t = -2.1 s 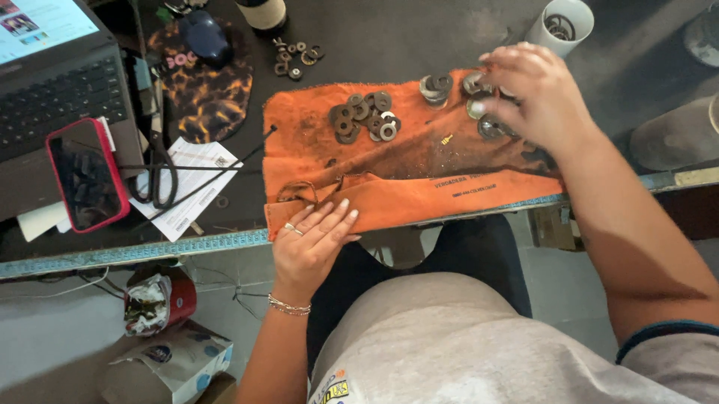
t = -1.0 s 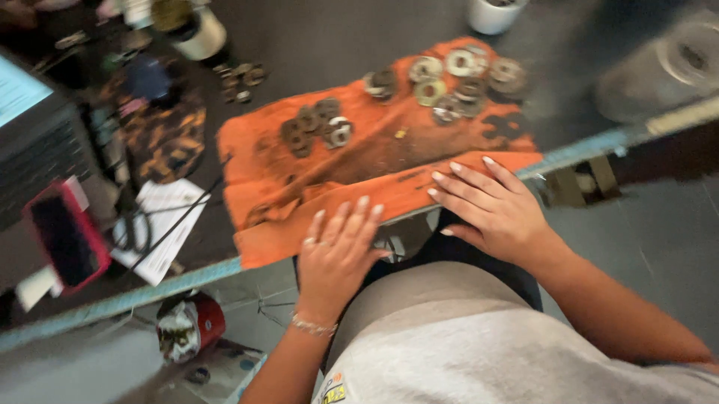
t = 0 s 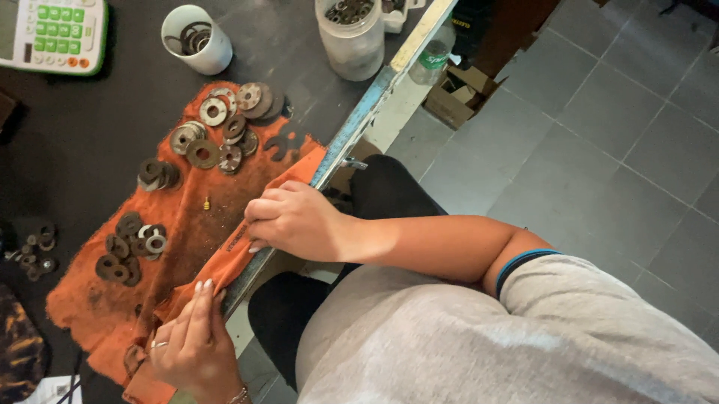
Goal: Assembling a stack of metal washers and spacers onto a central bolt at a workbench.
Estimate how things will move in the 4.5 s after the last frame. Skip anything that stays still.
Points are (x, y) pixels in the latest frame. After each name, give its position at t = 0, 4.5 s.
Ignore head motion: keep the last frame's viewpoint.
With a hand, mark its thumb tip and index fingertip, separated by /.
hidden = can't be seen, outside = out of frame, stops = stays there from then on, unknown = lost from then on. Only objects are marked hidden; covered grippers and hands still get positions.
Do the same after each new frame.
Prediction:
left hand: (218, 289)/(207, 281) (270, 264)/(262, 244)
right hand: (245, 241)/(256, 233) outside

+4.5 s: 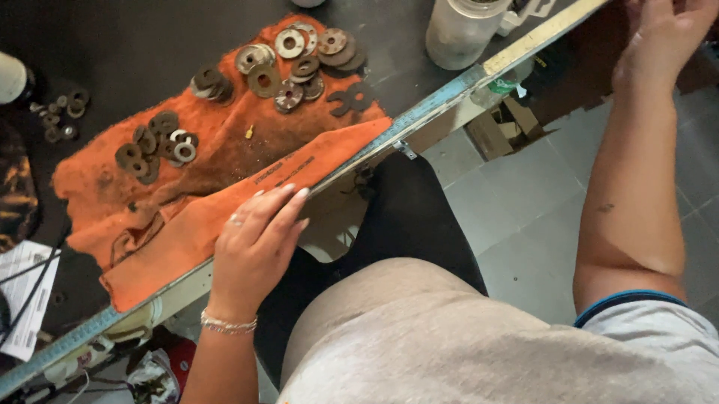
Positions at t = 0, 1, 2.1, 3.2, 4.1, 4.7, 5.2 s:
small square plastic tub of metal parts: (524, 13) outside outside outside hidden hidden hidden
left hand: (300, 220)/(302, 196) (278, 212)/(289, 191) (275, 215)/(286, 192) (255, 207)/(266, 188) (205, 259)/(204, 231) (10, 261)/(18, 252) outside
right hand: outside (482, 61)/outside (495, 37)/outside outside unknown

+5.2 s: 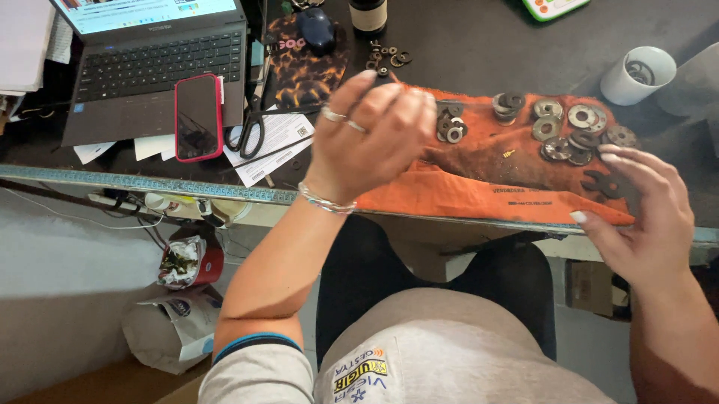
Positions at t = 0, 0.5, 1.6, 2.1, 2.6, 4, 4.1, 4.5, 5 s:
black zip tie: (388, 76) (479, 185) (555, 56) (559, 59) (566, 59) (566, 59) (566, 60) (572, 73) (559, 77)
left hand: (419, 102)/(430, 105) (520, 219)/(528, 210) (457, 111)/(477, 96) (453, 110)/(476, 82) (454, 108)/(494, 68) (456, 110)/(494, 78) (460, 112)/(497, 78) (463, 119)/(502, 81) (459, 120)/(500, 73)
right hand: (576, 210)/(616, 159) (500, 187)/(485, 179) (524, 84)/(523, 80) (520, 90)/(518, 86) (512, 93)/(511, 89) (513, 93)/(516, 91) (522, 92)/(523, 88) (509, 110)/(512, 110) (507, 106)/(503, 106)

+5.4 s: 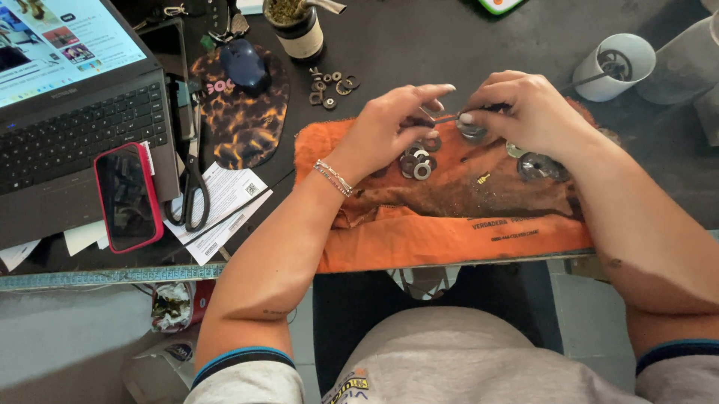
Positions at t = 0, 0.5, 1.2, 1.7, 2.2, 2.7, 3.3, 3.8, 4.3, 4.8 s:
dark metal washer: (428, 121) (456, 101) (447, 117) (450, 110) (448, 106) (471, 87) (458, 103) (454, 100) (463, 89) (486, 83)
dark metal washer: hidden hidden hidden (413, 106) (431, 97) (464, 85) (455, 103) (448, 99) (458, 90) (483, 84)
grey metal washer: hidden hidden hidden hidden (421, 169) (421, 170) (408, 140) (420, 90) (450, 88) (479, 84)
left hand: (431, 134)/(450, 91) (435, 139)/(437, 99) (437, 154)/(429, 137) (421, 121)/(417, 104) (433, 108)/(438, 84) (423, 164)/(418, 148) (409, 149)/(416, 134) (416, 99)/(420, 85) (436, 119)/(429, 59) (425, 170)/(420, 157)
right hand: (466, 119)/(467, 117) (476, 102)/(476, 100) (468, 112)/(463, 105) (468, 106)/(464, 102) (464, 108)/(465, 106) (478, 86)/(482, 85) (471, 101)/(471, 98) (467, 103)/(468, 103) (475, 91)/(477, 92) (487, 79)/(492, 81)

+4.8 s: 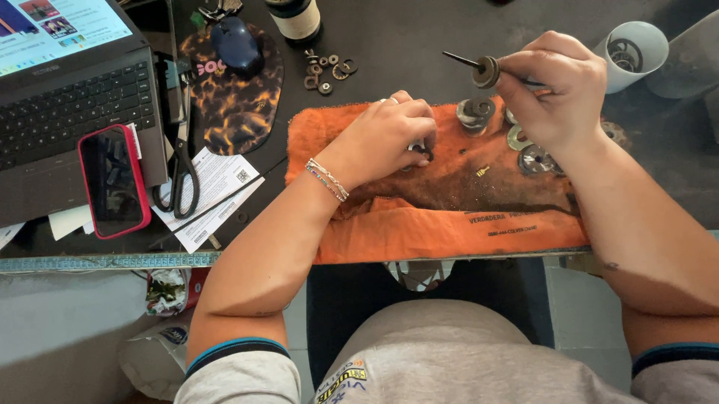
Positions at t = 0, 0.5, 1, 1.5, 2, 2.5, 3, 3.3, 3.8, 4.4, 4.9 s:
black zip tie: (526, 83) (512, 95) (512, 97) (525, 84) (511, 92) (504, 100) (511, 102) (513, 91) (515, 87) (505, 96) (511, 95)
dark metal washer: (490, 72) (463, 101) (471, 97) (493, 77) (475, 90) (461, 107) (466, 106) hidden hidden hidden hidden
dark metal washer: (486, 72) (460, 101) (467, 97) hidden hidden hidden hidden hidden hidden hidden hidden
grey metal washer: (483, 72) (455, 102) (463, 97) hidden hidden hidden hidden hidden hidden hidden hidden
small dark metal washer: (426, 155) (425, 94) (431, 92) (480, 75) (463, 90) (449, 108) (455, 107) hidden hidden hidden hidden
brown metal washer: hidden (400, 163) (400, 163) (404, 161) (406, 161) (420, 118) (429, 111) (464, 89) (469, 87) (452, 100) hidden
shiny silver washer: (416, 150) (416, 150) (416, 150) (416, 150) (416, 150) (416, 150) (416, 150) (416, 150) (415, 152) (418, 105) (460, 96)
left hand: (423, 162)/(419, 147) (427, 94)/(415, 90) (428, 94)/(432, 82) (395, 172)/(410, 152) (401, 168)/(399, 159) (418, 116)/(410, 112) (421, 105)/(424, 97) (427, 99)/(441, 68) (411, 155)/(412, 147) (418, 107)/(407, 91) (433, 126)/(432, 72)
right hand: (492, 67)/(496, 70) (469, 94)/(471, 96) (473, 92)/(474, 92) (492, 71)/(496, 76) (480, 85)/(479, 86) (468, 101)/(463, 100) (470, 101)/(467, 100) (483, 88)/(478, 86) (482, 81)/(484, 81) (474, 92)/(471, 94) (482, 92)/(477, 91)

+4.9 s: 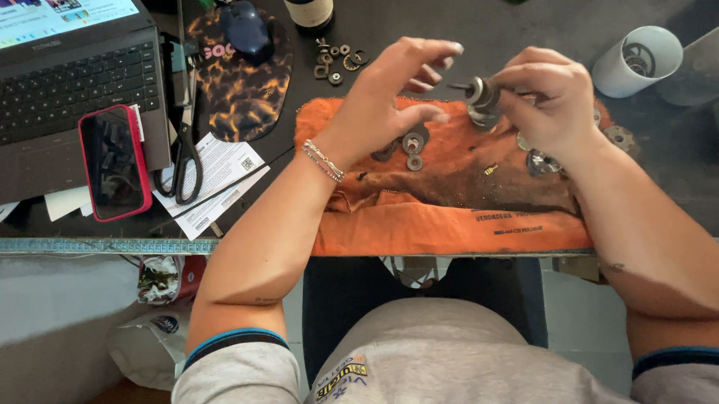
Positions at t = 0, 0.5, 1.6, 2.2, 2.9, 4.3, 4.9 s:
shiny silver washer: (475, 91) (481, 83) (483, 91) (478, 94) (466, 107) (471, 90) (479, 83)
small grey metal washer: (415, 163) (414, 163) (476, 90) (471, 92) (459, 107) (465, 89) (472, 81)
large dark metal washer: hidden hidden hidden (408, 147) (429, 97) (432, 74) (432, 72)
left hand: (447, 120)/(451, 65) (409, 177)/(409, 160) (416, 143)/(424, 113) (406, 160)/(407, 143) (428, 97)/(416, 80) (437, 90)/(444, 51) (437, 88)/(442, 49)
right hand: (496, 89)/(492, 88) (496, 79)/(498, 80) (490, 86)/(493, 86) (488, 87)/(489, 88) (476, 101)/(474, 100) (481, 88)/(481, 87) (489, 83)/(491, 79)

